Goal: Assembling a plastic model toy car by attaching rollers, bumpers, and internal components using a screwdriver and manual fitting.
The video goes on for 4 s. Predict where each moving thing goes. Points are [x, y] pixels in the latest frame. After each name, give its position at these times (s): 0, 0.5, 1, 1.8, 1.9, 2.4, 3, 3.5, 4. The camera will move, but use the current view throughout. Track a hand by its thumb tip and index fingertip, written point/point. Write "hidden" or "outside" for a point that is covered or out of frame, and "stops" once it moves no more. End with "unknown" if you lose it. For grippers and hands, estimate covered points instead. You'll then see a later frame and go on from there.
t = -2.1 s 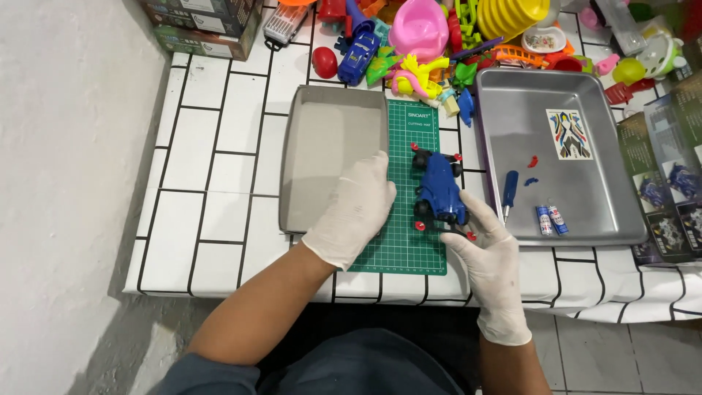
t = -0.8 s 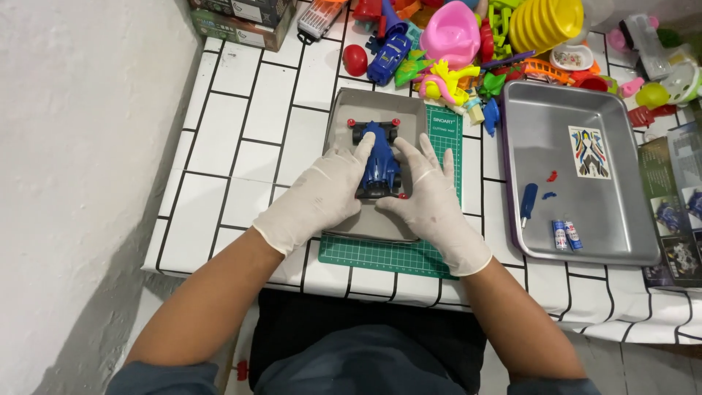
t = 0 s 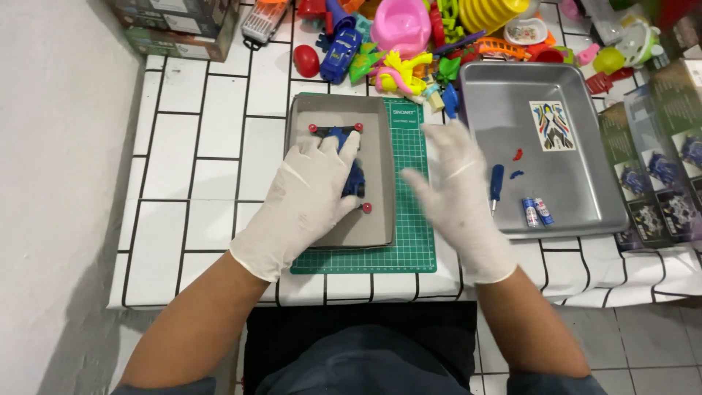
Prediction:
colourful sticker sheet: [552, 125] [552, 123] [550, 124] [545, 140] [539, 140] [502, 134] [355, 166] [363, 167] [363, 167]
left hand: [353, 203]/[354, 134] [489, 194]/[505, 142] [516, 183]/[515, 155] [550, 131]/[520, 117] [535, 131]/[512, 116] [497, 130]/[498, 104] [345, 165]/[344, 146] [321, 175]/[307, 143] [295, 181]/[287, 157]
right hand: [410, 172]/[425, 123] [545, 146]/[557, 96] [541, 149]/[553, 105] [529, 152]/[543, 116] [531, 153]/[543, 118] [516, 143]/[519, 127] [389, 171]/[388, 153] [391, 171]/[398, 152] [390, 169]/[395, 152]

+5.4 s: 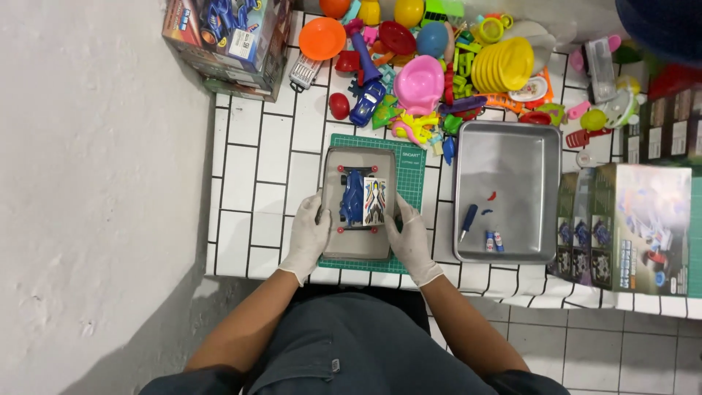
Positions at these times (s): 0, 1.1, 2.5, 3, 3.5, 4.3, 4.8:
blue model car with red rollers: [354, 199] [439, 239] outside outside outside outside outside
open grey cardboard box: [359, 203] [441, 248] outside outside outside outside outside
colourful sticker sheet: [374, 201] [464, 255] outside outside outside outside outside
left hand: [330, 209]/[327, 198] [400, 241]/[405, 212] outside outside outside outside outside
right hand: [385, 218]/[395, 195] [470, 284]/[475, 266] outside outside outside outside outside

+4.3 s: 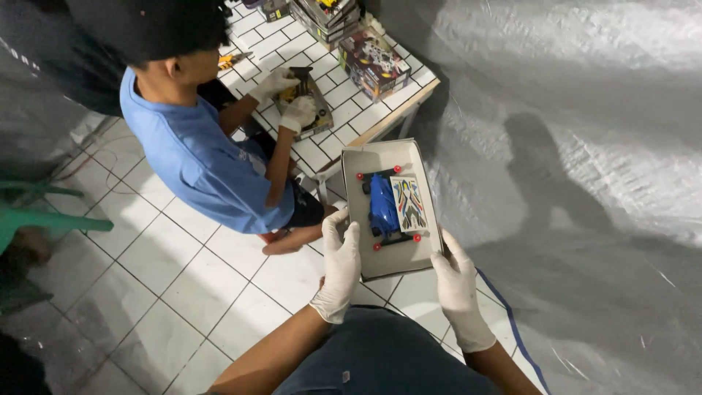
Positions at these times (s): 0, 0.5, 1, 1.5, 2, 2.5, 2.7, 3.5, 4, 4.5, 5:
blue model car with red rollers: [384, 206] [374, 122] [354, 93] [341, 96] [333, 95] [333, 95] [333, 95] hidden hidden hidden hidden
open grey cardboard box: [393, 208] [380, 121] [358, 90] [345, 92] [337, 92] [337, 92] [337, 92] hidden hidden hidden hidden
colourful sticker sheet: [409, 204] [394, 116] [370, 87] [355, 90] [349, 87] [349, 87] hidden hidden hidden hidden hidden
left hand: [351, 223]/[342, 211] [354, 137]/[346, 132] [353, 111]/[337, 104] [348, 113]/[332, 114] [345, 105]/[332, 109] [336, 162]/[358, 187] [327, 210]/[353, 235] outside outside outside outside
right hand: [433, 255]/[440, 229] [418, 146]/[419, 133] [395, 103]/[391, 96] [376, 103]/[373, 96] [379, 104]/[377, 94] [388, 147]/[394, 176] [368, 159]/[376, 190] outside outside outside outside

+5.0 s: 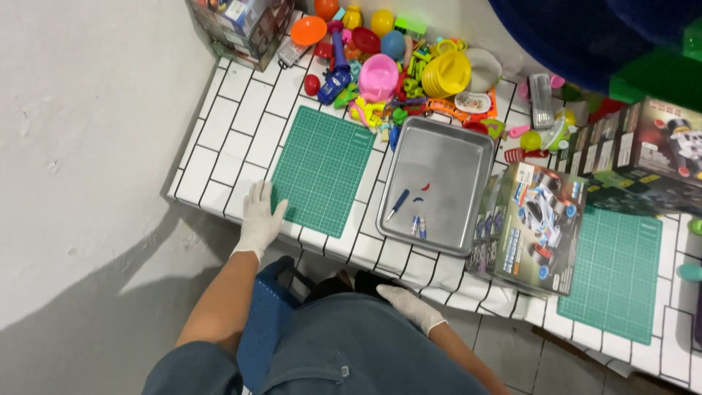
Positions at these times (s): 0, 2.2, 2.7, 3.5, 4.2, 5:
printed model kit box lid: [233, 11] [233, 11] [233, 11] [233, 11] outside [243, 140]
grey cardboard kit box base: hidden hidden hidden hidden outside [238, 148]
left hand: [285, 200]/[268, 182] [254, 189]/[247, 165] [260, 181]/[246, 154] [186, 48]/[202, 39] [174, 13]/[206, 20] [214, 140]/[225, 131]

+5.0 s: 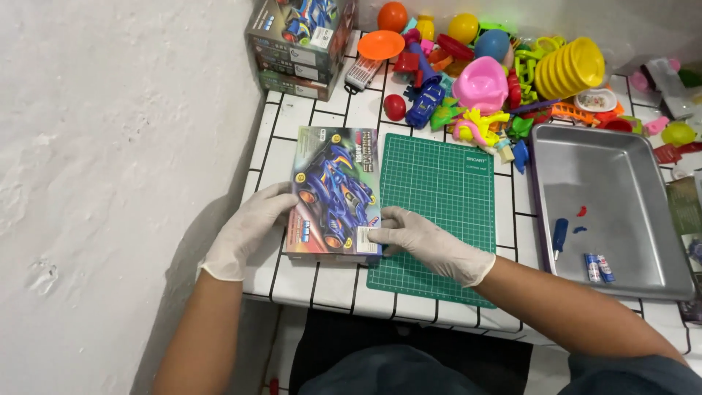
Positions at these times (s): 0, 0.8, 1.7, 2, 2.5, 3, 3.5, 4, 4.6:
printed model kit box lid: [335, 192] [324, 172] [265, 173] [296, 181] stops
grey cardboard kit box base: [335, 203] [358, 194] [357, 187] [398, 179] [557, 173] [639, 184] [599, 179] [600, 180] [611, 176]
black car chassis: hidden [349, 245] [366, 205] [406, 209] [560, 194] [651, 198] [617, 189] [569, 192] [504, 206]
red car body shell: hidden hidden [333, 188] [368, 182] [518, 169] [599, 192] [580, 190] [590, 199] [564, 203]
white-backed sticker sheet: hidden hidden hidden hidden hidden hidden hidden [597, 157] [566, 164]
bunch of black tyres and small parts: hidden [367, 161] [375, 153] [415, 141] [576, 138] [650, 145] [569, 152] [547, 154] hidden
left hand: [309, 196]/[309, 183] [328, 262]/[300, 178] [237, 231]/[206, 210] [263, 237]/[238, 213] [353, 229]/[348, 208] [351, 226]/[355, 212] stops
right hand: [364, 236]/[373, 217] [365, 218]/[348, 183] [399, 208]/[399, 178] [445, 214]/[446, 178] [611, 215]/[605, 184] outside [623, 174]/[637, 147] [609, 175]/[632, 149] [604, 176]/[633, 165]

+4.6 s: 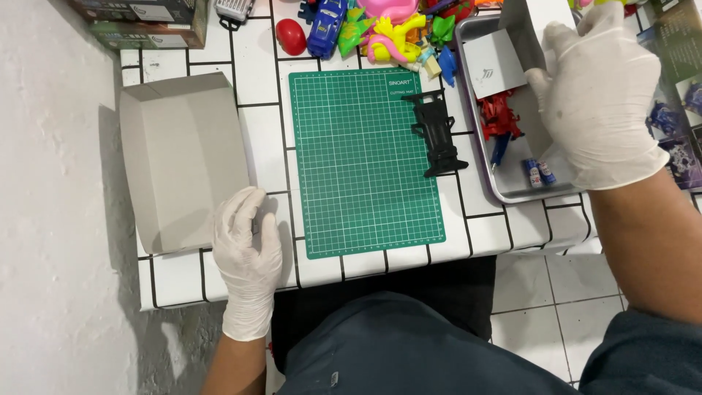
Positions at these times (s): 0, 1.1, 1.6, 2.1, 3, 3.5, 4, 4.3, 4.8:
grey cardboard kit box base: [543, 71] [277, 106] [182, 153] [183, 151] [185, 157] stops
black car chassis: [435, 133] [435, 133] [435, 133] [435, 133] [435, 129] [423, 141] [361, 141] [363, 146] [364, 149]
left hand: [261, 212]/[261, 194] [273, 247]/[231, 207] [163, 242]/[147, 227] [168, 237]/[133, 212] [377, 208]/[377, 159] [407, 147]/[401, 138] [350, 142]/[346, 142] [354, 146]/[346, 138] [356, 148]/[347, 146]
right hand: [535, 73]/[564, 53] [344, 137]/[341, 107] [241, 232]/[221, 162] [242, 229]/[226, 173] [419, 171]/[443, 123] [430, 106]/[430, 95] [377, 137]/[376, 123] [380, 149]/[373, 133] [382, 150]/[375, 137]

